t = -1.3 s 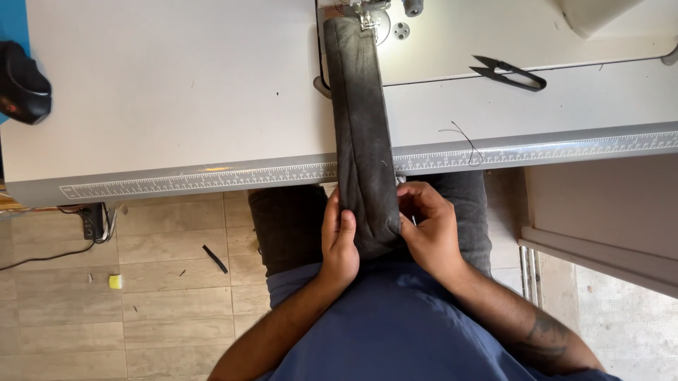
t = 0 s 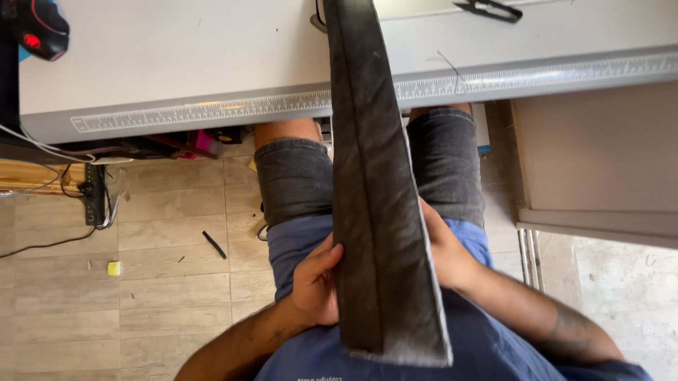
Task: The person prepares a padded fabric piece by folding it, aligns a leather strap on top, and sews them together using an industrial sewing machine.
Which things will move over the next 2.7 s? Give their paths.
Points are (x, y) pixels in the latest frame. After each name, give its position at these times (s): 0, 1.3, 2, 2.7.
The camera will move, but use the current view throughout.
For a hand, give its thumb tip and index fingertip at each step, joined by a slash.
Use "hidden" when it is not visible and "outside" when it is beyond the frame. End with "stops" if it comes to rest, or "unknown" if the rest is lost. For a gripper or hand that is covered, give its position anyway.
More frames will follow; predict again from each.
dark grey padded fabric strip: (377, 185) (316, 156) (349, 165) (346, 164)
brown woven strap: hidden (326, 217) (379, 171) (370, 154)
left hand: (340, 247)/(362, 225) (316, 314)/(315, 318) (329, 318)/(315, 326) (323, 307)/(317, 323)
right hand: (393, 246)/(383, 195) (302, 218)/(296, 191) (393, 147)/(377, 165) (367, 102)/(383, 86)

